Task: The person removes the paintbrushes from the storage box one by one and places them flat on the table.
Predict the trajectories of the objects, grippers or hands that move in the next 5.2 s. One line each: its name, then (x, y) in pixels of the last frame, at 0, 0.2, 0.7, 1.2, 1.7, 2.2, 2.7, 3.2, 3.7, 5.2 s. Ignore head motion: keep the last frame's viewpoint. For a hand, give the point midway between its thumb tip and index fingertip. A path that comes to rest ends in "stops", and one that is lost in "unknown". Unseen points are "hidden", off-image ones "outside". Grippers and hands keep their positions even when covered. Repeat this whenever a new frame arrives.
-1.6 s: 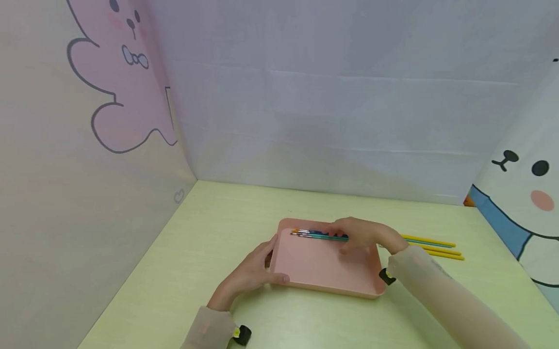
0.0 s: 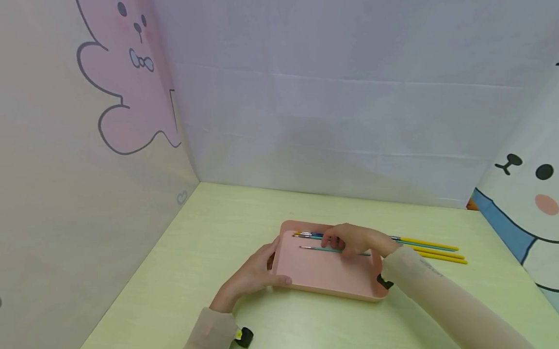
thin teal paintbrush: (335, 250) (335, 252) (334, 251) (344, 241) (367, 240) (389, 242) (401, 248) (412, 253) (415, 254) (416, 256)
right hand: (333, 251) (334, 250) (334, 249) (345, 242) (366, 240) (390, 244) (403, 251) (409, 251) (416, 254) (419, 256)

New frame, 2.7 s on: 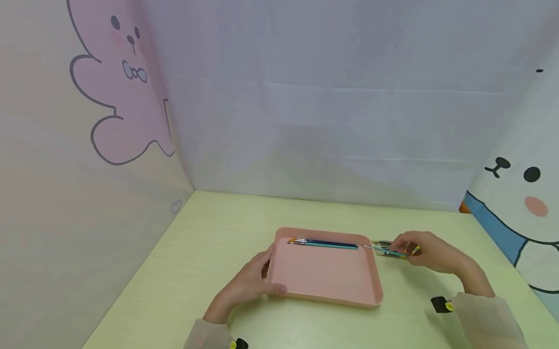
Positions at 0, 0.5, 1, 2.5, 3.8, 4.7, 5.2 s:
thin teal paintbrush: (396, 252) (406, 258) (410, 258) (411, 259) (419, 264) stops
right hand: (397, 255) (404, 255) (411, 258) (414, 260) (337, 241) (321, 253) (320, 255)

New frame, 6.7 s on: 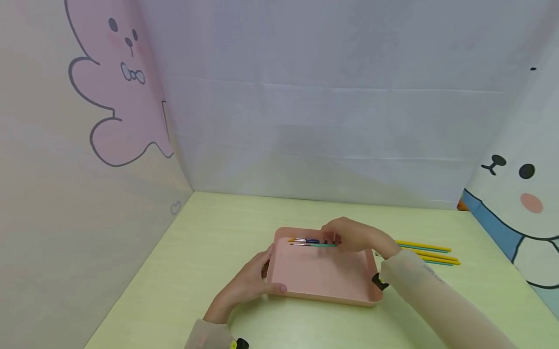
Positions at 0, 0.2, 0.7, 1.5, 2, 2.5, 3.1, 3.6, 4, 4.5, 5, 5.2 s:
teal paintbrush: (325, 246) (336, 241) (361, 237) (397, 246) (407, 250) (411, 254) (412, 257) (411, 257) (410, 257) (415, 257) stops
right hand: (330, 246) (340, 242) (365, 240) (400, 252) (407, 254) (415, 256) (419, 261) (418, 261) (417, 260) (410, 252) (378, 239) (363, 236)

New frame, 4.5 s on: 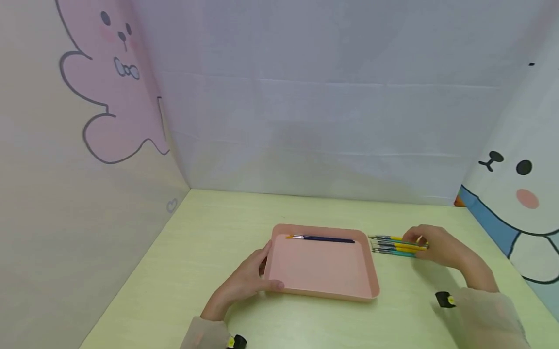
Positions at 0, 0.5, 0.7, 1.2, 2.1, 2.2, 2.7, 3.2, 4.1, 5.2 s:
navy paintbrush with wide orange tip: (321, 239) (321, 239) (321, 239) (321, 239) (321, 245) (321, 246) (321, 250) (322, 253) (325, 246) (389, 247)
right hand: (407, 249) (376, 236) (360, 233) (327, 237) (317, 249) (317, 250) (317, 253) (318, 253) (324, 245) (389, 248)

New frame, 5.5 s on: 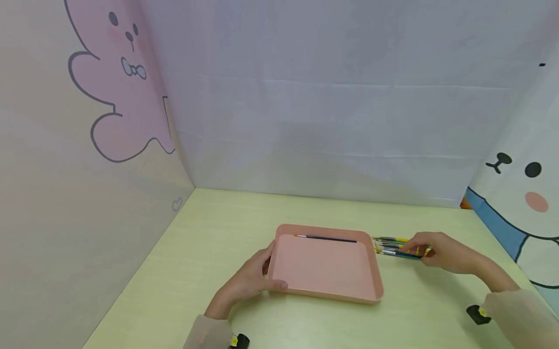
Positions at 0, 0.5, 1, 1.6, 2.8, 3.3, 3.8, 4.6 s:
navy paintbrush with wide orange tip: (410, 256) (414, 259) (413, 261) (414, 261) (419, 263) stops
right hand: (408, 257) (412, 262) (411, 263) (412, 262) (351, 234) (333, 241) (325, 246) (322, 251)

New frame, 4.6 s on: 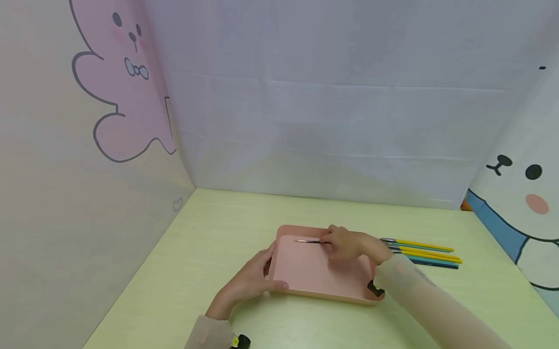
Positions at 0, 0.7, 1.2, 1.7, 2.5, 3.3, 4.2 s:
thin dark navy paintbrush: (326, 242) (327, 250) (326, 252) (325, 256) (346, 243) (405, 248) (418, 265)
right hand: (323, 252) (324, 254) (325, 255) (327, 255) (352, 243) (403, 251) (421, 267)

